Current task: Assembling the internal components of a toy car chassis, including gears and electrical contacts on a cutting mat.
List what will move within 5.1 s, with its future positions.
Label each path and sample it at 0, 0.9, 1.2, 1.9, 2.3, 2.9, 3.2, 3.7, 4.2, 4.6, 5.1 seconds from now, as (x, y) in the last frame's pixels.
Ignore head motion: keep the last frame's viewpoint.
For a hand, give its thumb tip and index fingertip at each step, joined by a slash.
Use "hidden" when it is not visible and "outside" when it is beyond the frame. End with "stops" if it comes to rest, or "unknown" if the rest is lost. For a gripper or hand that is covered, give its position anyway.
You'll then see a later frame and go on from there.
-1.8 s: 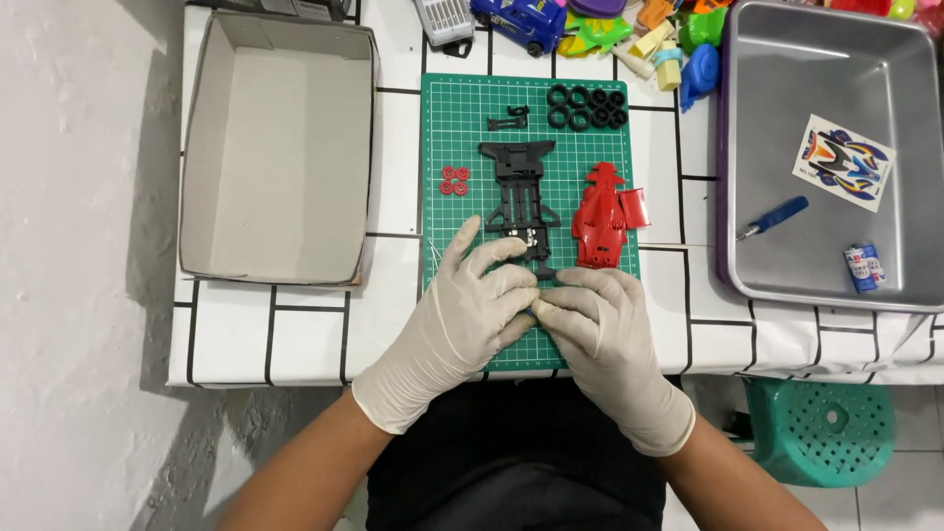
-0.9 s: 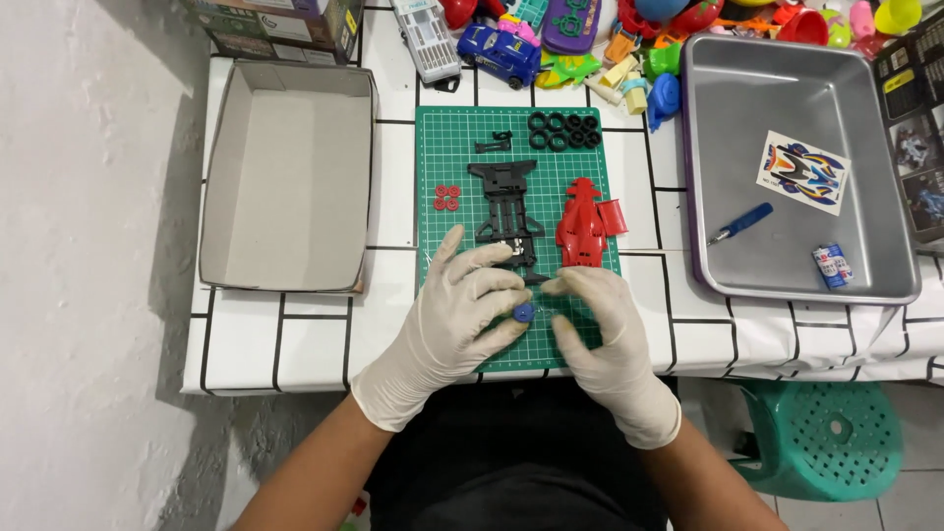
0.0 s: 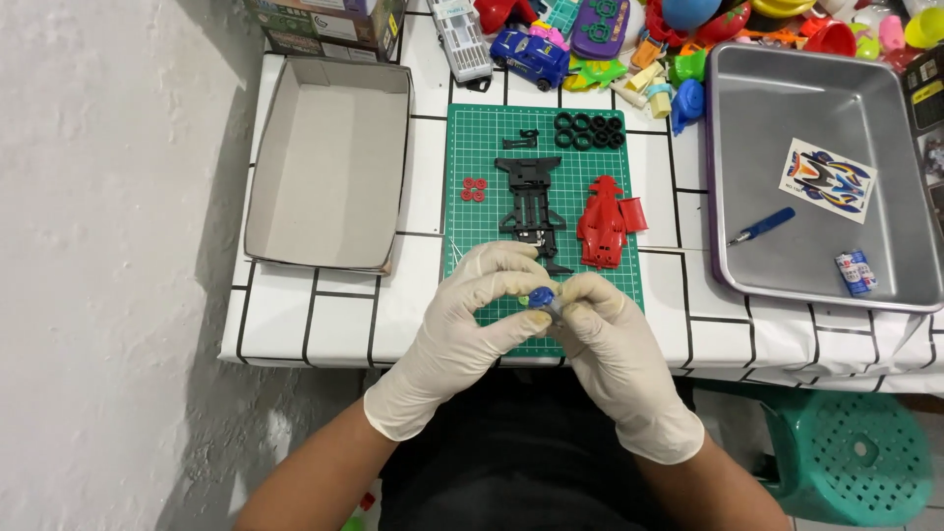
small silver and blue motor: (544, 299) (533, 233) (528, 233) (524, 236) (523, 235) (524, 239) (522, 239) (529, 240) stops
left hand: (558, 320)/(552, 290) (527, 261)/(522, 204) (524, 257)/(524, 209) (517, 259)/(521, 212) (518, 258)/(521, 212) (520, 261)/(517, 217) (520, 262)/(519, 213) (522, 262)/(521, 211) (521, 257)/(525, 232) (520, 257)/(516, 216) (528, 268)/(525, 215)
right hand: (566, 303)/(562, 306) (539, 243)/(533, 225) (534, 243)/(527, 226) (535, 243)/(529, 234) (533, 241)/(527, 236) (534, 238)/(535, 239) (533, 241)/(529, 238) (555, 234)/(539, 224) (557, 248)/(544, 243) (566, 243)/(547, 220) (539, 265)/(535, 220)

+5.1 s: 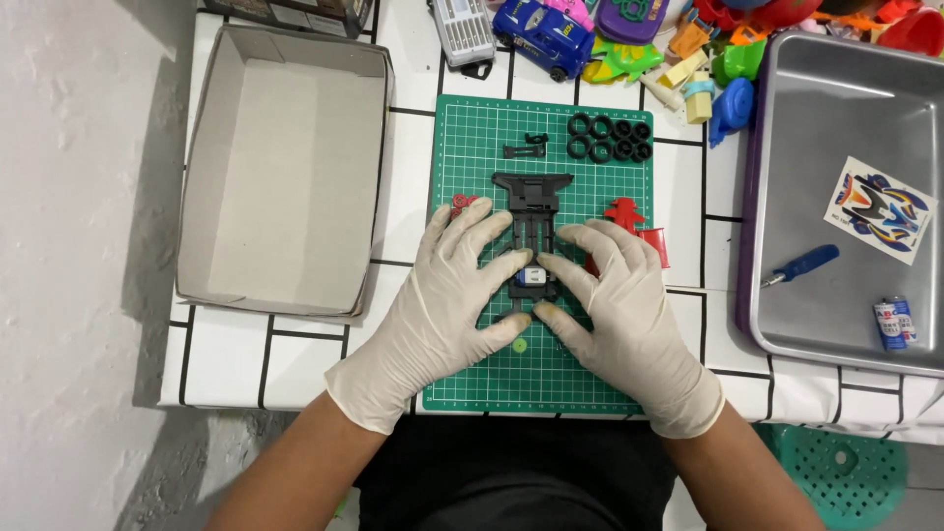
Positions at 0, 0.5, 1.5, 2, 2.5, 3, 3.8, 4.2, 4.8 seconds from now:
blue and white AA battery: (904, 322) (904, 322) (904, 322) (904, 322) (900, 315) (927, 318) (574, 238) (555, 222) (531, 237)
left hand: (529, 318)/(529, 253) (527, 317)/(530, 256) (501, 310)/(484, 228) (503, 320)/(492, 240) (494, 305)/(500, 269) (509, 311)/(512, 270) (531, 341)/(513, 251) (529, 337)/(515, 250) (526, 332)/(516, 251)
right hand: (542, 309)/(541, 259) (536, 313)/(543, 262) (662, 266)/(718, 220) (826, 319)/(831, 301) (893, 325)/(898, 305) (910, 329)/(910, 298) (574, 244)/(559, 206) (570, 228)/(564, 201) (537, 263)/(534, 248)

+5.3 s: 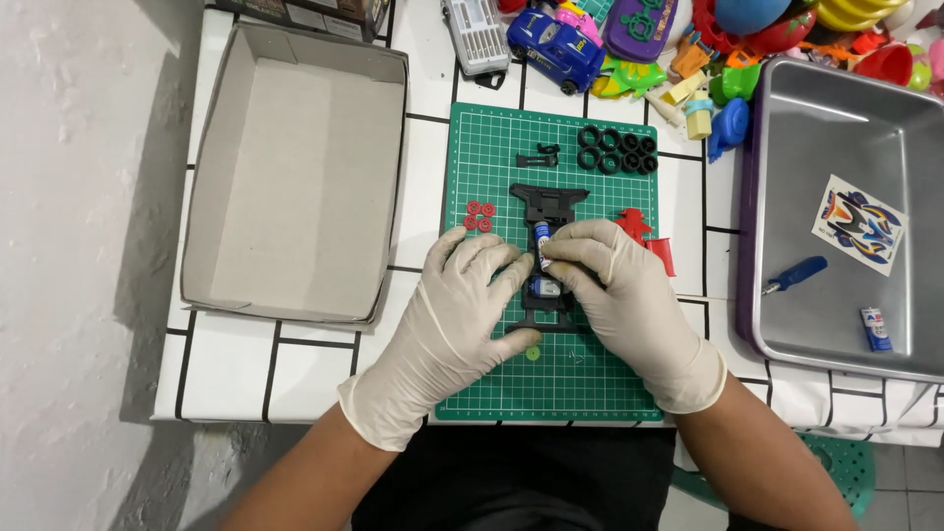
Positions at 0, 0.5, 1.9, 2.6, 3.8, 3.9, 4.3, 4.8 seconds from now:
black toy car chassis: (547, 257) (547, 257) (547, 257) (547, 257) (624, 224) (611, 198) (590, 173) (578, 175)
small silver and blue motor: (546, 286) (546, 286) (546, 286) (546, 286) (611, 273) (600, 243) (582, 214) (575, 217)
blue and white AA battery: (543, 243) (540, 243) (542, 242) (543, 242) (645, 223) (636, 200) (602, 166) (652, 164)
left hand: (542, 337)/(532, 256) (546, 339)/(534, 258) (539, 338)/(537, 261) (538, 337)/(532, 254) (601, 238)/(601, 186) (600, 207)/(597, 159) (588, 181)/(581, 140) (582, 189)/(591, 147)
right hand: (554, 261)/(542, 250) (549, 262)/(546, 249) (549, 262)/(549, 255) (555, 267)/(546, 249) (630, 257)/(635, 232) (626, 225)/(630, 189) (600, 191)/(611, 147) (633, 185)/(638, 155)

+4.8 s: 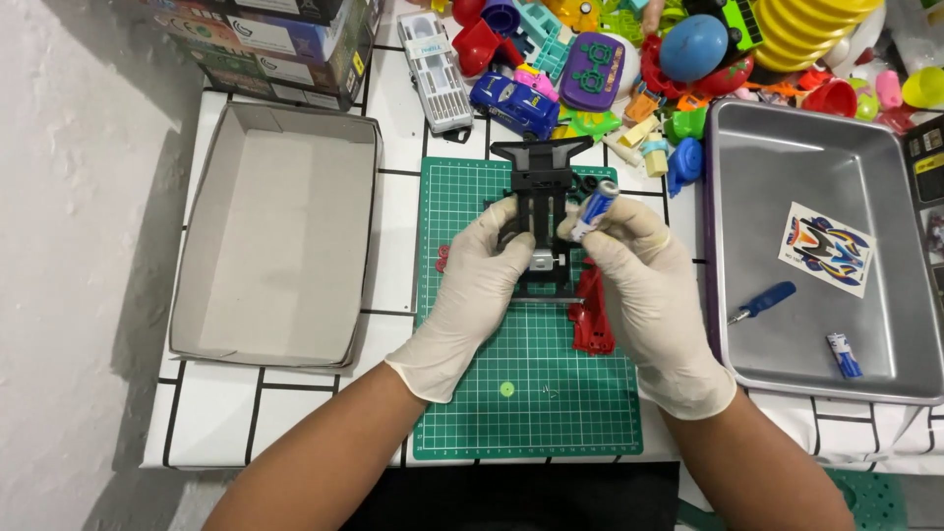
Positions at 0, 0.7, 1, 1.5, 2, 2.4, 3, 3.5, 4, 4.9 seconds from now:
blue and white AA battery: (593, 211) (582, 221) (554, 231) (543, 232) (547, 225) (542, 217) (531, 209) (526, 207) (524, 203) (542, 218)
left hand: (541, 234)/(547, 195) (523, 227)/(538, 191) (524, 230)/(534, 185) (530, 235)/(535, 191) (531, 234)/(534, 198) (526, 231)/(533, 191) (524, 222)/(522, 179) (518, 223)/(513, 182) (518, 220)/(512, 179) (541, 232)/(539, 188)
right hand: (579, 231)/(583, 203) (571, 241)/(605, 189) (550, 258)/(569, 189) (545, 259)/(552, 195) (549, 252)/(557, 189) (545, 246)/(560, 200) (534, 239)/(542, 223) (526, 233)/(534, 223) (526, 228)/(533, 221) (549, 224)/(563, 183)

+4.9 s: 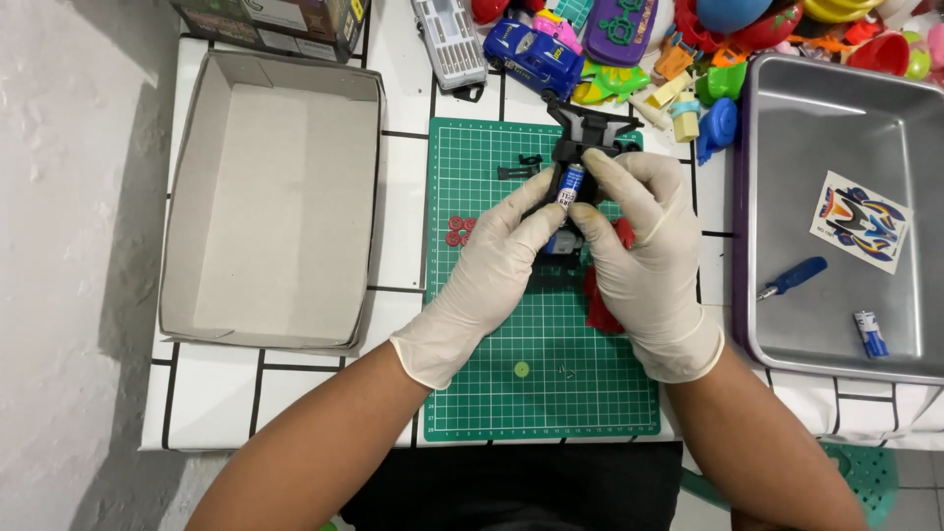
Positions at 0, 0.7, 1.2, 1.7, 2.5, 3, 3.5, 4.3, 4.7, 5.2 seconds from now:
black toy car chassis: (571, 195) (575, 214) (580, 221) (572, 215) (575, 215) (572, 209) (571, 218) (573, 242) (556, 222) (535, 200)
small silver and blue motor: (559, 243) (558, 261) (567, 260) (558, 257) (565, 256) (563, 251) (560, 266) (567, 284) (550, 266) (532, 243)
blue and white AA battery: (568, 189) (569, 205) (572, 207) (564, 200) (567, 200) (563, 198) (563, 213) (568, 235) (547, 209) (525, 186)
blue and white AA battery: (870, 333) (870, 333) (870, 333) (870, 333) (748, 286) (586, 213) (583, 212) (587, 236) (569, 210) (546, 186)
left hand: (565, 205)/(563, 155) (566, 220)/(587, 188) (571, 223)/(589, 182) (574, 218)/(592, 200) (583, 217)/(601, 192) (577, 214)/(581, 172) (595, 238)/(588, 195) (606, 258)/(597, 237) (584, 229)/(571, 212) (551, 203)/(551, 182)
right hand: (577, 196)/(596, 150) (565, 207)/(654, 120) (580, 211)/(658, 103) (804, 195)/(841, 138) (753, 279)/(748, 249) (578, 201)/(599, 179) (580, 215)/(647, 132) (592, 199)/(608, 172) (673, 161)/(670, 128) (683, 173)/(684, 147)

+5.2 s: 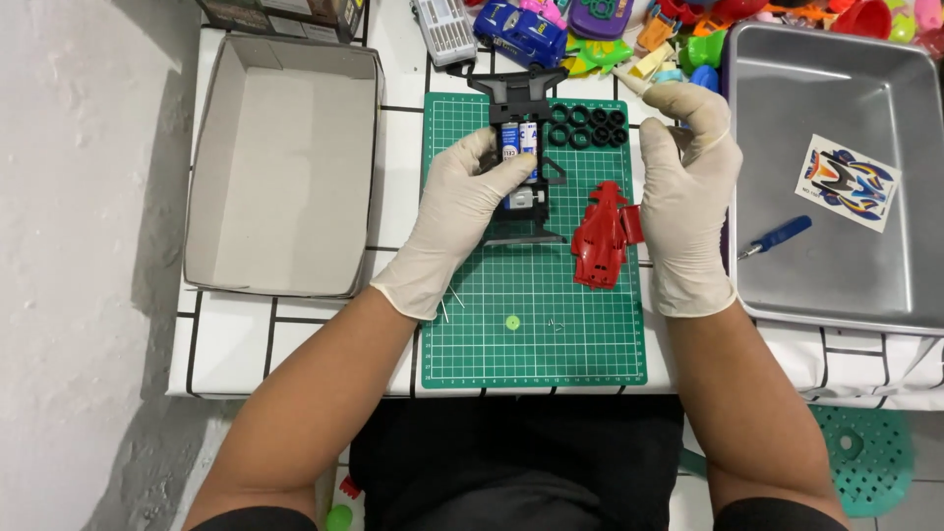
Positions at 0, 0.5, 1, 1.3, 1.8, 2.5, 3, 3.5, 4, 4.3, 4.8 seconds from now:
black toy car chassis: (519, 156) (513, 155) (510, 153) (505, 151) (507, 152) (507, 151) (551, 182) (557, 187) (543, 173) (545, 181) (542, 172)
small silver and blue motor: (518, 198) (513, 195) (511, 193) (507, 192) (510, 192) (508, 193) (540, 226) (544, 233) (532, 216) (535, 224) (532, 213)
blue and white AA battery: (509, 143) (502, 140) (501, 138) (495, 137) (498, 137) (496, 136) (543, 171) (548, 177) (534, 162) (538, 169) (535, 158)
blue and white AA battery: (528, 142) (522, 139) (519, 137) (514, 135) (516, 135) (515, 134) (563, 173) (568, 180) (554, 164) stops
left hand: (533, 157)/(534, 140) (525, 151)/(524, 135) (522, 151)/(523, 132) (518, 147)/(518, 134) (521, 147)/(519, 134) (530, 144)/(521, 129) (574, 186)/(564, 163) (585, 191)/(577, 173) (554, 178)/(560, 146) (565, 185)/(555, 138) (540, 164)/(528, 112)
right hand: (654, 122)/(652, 96) (647, 125)/(642, 104) (641, 140)/(618, 134) (556, 191)/(545, 188) (541, 195)/(538, 194) (577, 168)/(571, 167) (601, 151)/(581, 142) (590, 151)/(576, 139) (603, 147)/(628, 112) (593, 149)/(597, 124) (552, 172)/(562, 135)

